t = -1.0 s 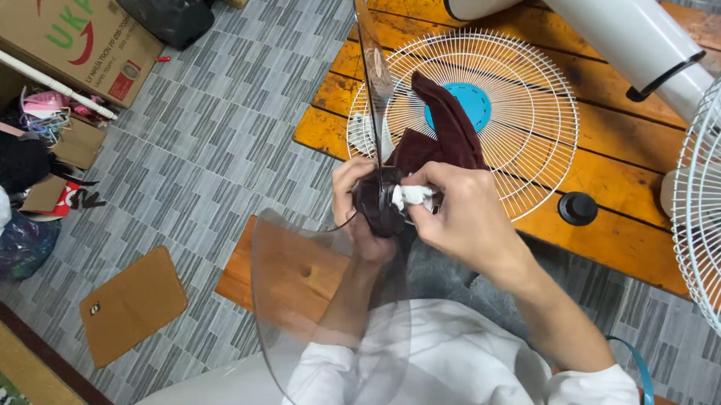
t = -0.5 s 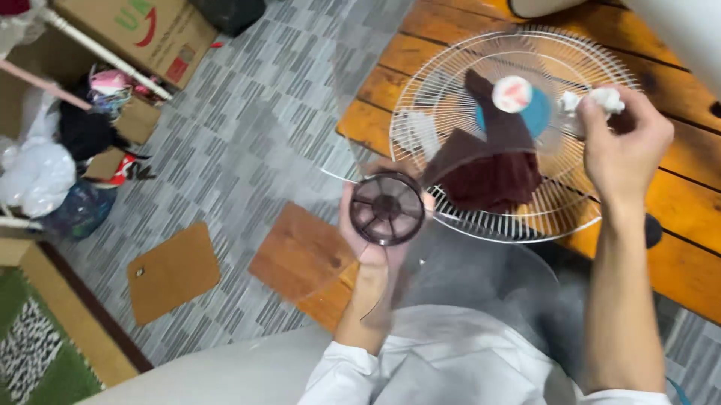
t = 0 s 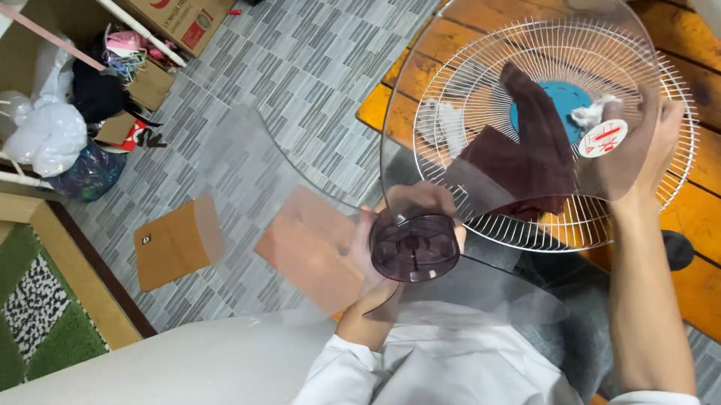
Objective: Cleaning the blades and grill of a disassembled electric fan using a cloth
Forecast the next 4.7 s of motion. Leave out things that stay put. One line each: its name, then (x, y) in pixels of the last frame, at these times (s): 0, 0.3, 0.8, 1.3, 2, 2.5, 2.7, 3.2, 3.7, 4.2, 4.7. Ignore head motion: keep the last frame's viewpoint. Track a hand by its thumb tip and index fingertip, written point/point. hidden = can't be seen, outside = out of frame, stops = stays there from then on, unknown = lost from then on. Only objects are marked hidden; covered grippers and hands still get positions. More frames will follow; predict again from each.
translucent three-blade fan rotor: (413, 244) (393, 238) (363, 200) (365, 196) (359, 194) (359, 197) (384, 193) (406, 194) stops
dark maroon cloth: (518, 158) (544, 148) (579, 156) outside (537, 134) (502, 148) (503, 156) (510, 151) (514, 148) (524, 149) (540, 150)
left hand: (367, 210)/(429, 206) (347, 218)/(390, 200) (323, 186)/(360, 163) (324, 181)/(362, 160) (318, 184)/(352, 160) (321, 188)/(349, 167) (345, 183)/(376, 161) (364, 193)/(390, 156) (369, 197)/(406, 163) (374, 193)/(408, 161) (374, 183)/(404, 157)
right hand: (611, 101)/(633, 86) (531, 132)/(542, 129) (557, 151)/(606, 110) (582, 112)/(588, 97) (570, 147)/(578, 101) (524, 125)/(527, 110) (688, 77)/(660, 75) (435, 191)/(431, 178) (426, 191)/(419, 182) (428, 186)/(418, 179) (432, 186)/(424, 175)

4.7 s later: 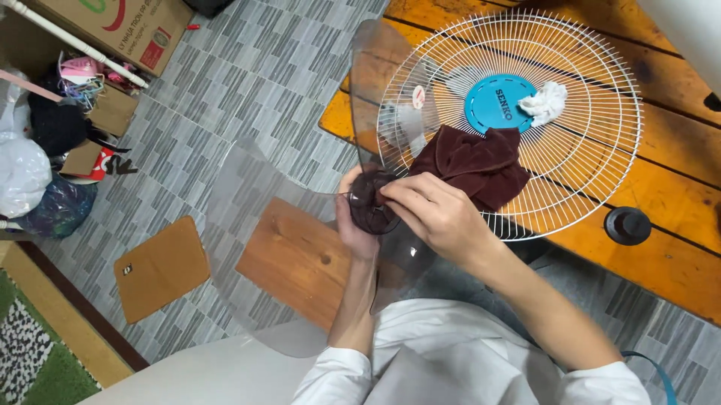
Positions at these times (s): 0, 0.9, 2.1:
left hand: (339, 199)/(367, 169) (337, 183)/(370, 161) (336, 182)/(367, 157)

